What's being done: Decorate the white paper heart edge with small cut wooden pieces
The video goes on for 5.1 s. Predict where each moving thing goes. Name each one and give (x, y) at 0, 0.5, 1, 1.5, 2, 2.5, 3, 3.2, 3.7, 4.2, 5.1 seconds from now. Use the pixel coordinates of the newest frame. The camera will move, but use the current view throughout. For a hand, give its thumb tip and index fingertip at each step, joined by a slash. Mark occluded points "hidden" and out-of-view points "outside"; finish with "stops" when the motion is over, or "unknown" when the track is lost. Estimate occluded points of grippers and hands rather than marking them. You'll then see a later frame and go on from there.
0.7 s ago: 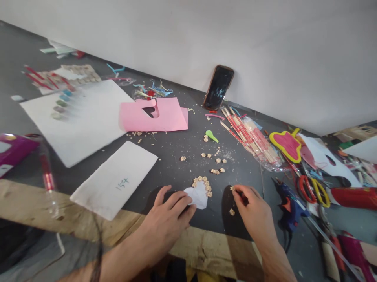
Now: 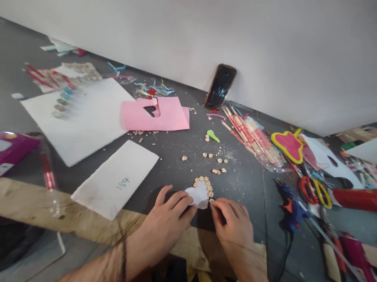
right hand: (217, 205)/(213, 205) (220, 202)/(217, 202) (218, 201)/(215, 201) (219, 202)/(215, 202) (211, 196)/(215, 194) (210, 196)/(213, 194) (215, 200)/(217, 197) (217, 204)/(219, 197) (215, 201)/(214, 199) (215, 202)/(215, 203) (214, 200)/(213, 202)

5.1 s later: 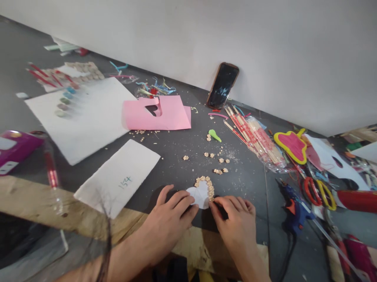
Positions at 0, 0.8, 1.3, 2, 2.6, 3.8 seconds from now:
small flower-shaped wooden piece: hidden (234, 213) (226, 213) (216, 209) (211, 205) (211, 205)
right hand: (215, 200)/(215, 203) (240, 219)/(239, 210) (227, 219)/(227, 211) (221, 214)/(220, 210) (215, 211)/(214, 205) (239, 183)/(235, 177)

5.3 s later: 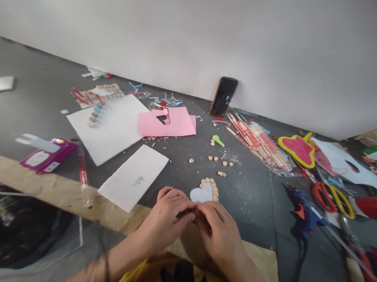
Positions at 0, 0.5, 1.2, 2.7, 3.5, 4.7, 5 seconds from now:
small flower-shaped wooden piece: (224, 175) (224, 175) hidden (201, 187) hidden (199, 190) (200, 190)
left hand: (192, 212)/(196, 213) (188, 165)/(191, 163) (227, 171)/(226, 174) (197, 188)/(199, 191) (193, 185)/(195, 190) (197, 189)/(197, 192) (197, 189)/(197, 192)
right hand: (201, 215)/(196, 211) (243, 181)/(240, 178) (250, 202)/(247, 191) (237, 219)/(232, 211) stops

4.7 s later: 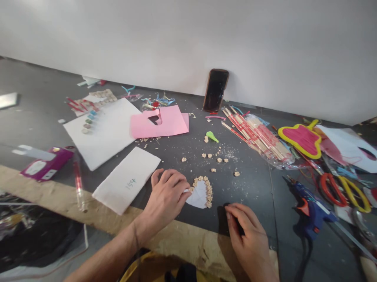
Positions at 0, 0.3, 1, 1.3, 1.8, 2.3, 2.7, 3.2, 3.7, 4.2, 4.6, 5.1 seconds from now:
small flower-shaped wooden piece: (213, 170) (213, 170) (213, 170) (213, 170) (213, 170) (212, 170) (197, 184) (185, 189) stops
left hand: (189, 188)/(189, 191) (189, 187)/(189, 191) (189, 187)/(191, 190) (189, 186)/(191, 188) (188, 187)/(190, 187) (179, 185)/(184, 186) (183, 189)/(189, 184) (181, 192)/(188, 192) (185, 185)/(189, 186) stops
right hand: (231, 216)/(226, 209) (232, 216)/(225, 208) (232, 216)/(226, 209) (231, 216)/(225, 209) (232, 217)/(226, 209) (219, 170)/(213, 163) (203, 186)/(199, 182) (198, 202)/(198, 186) (229, 209)/(224, 201) stops

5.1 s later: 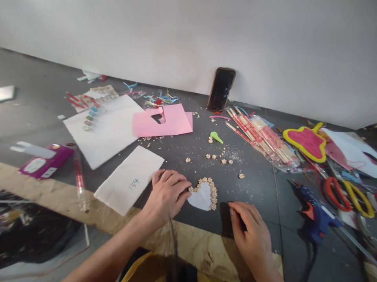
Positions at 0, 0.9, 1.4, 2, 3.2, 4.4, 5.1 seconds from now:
small flower-shaped wooden piece: (188, 160) (188, 160) (188, 160) (189, 168) (187, 191) stops
small flower-shaped wooden piece: (208, 156) (208, 156) (208, 156) (208, 156) (208, 156) (208, 156) (188, 184)
left hand: (189, 188)/(192, 186) (189, 187)/(193, 187) (180, 170)/(189, 168) (186, 168)/(189, 170) (181, 190)/(186, 189) (171, 194)/(172, 197) (186, 180)/(190, 185)

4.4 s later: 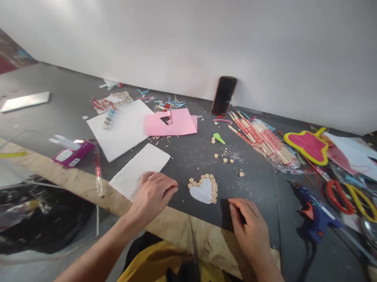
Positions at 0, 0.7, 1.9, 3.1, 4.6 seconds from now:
small flower-shaped wooden piece: (242, 174) (242, 174) (242, 174) (242, 174) (190, 194)
small flower-shaped wooden piece: (191, 180) (191, 180) (187, 191) stops
left hand: (175, 185)/(177, 189) (189, 175)/(192, 180) (185, 190)/(185, 191) (174, 196)/(178, 190) (168, 199)/(175, 199)
right hand: (233, 207)/(229, 201) (233, 207)/(229, 202) (233, 208)/(229, 202) (249, 189)/(248, 184) (192, 197)/(191, 192)

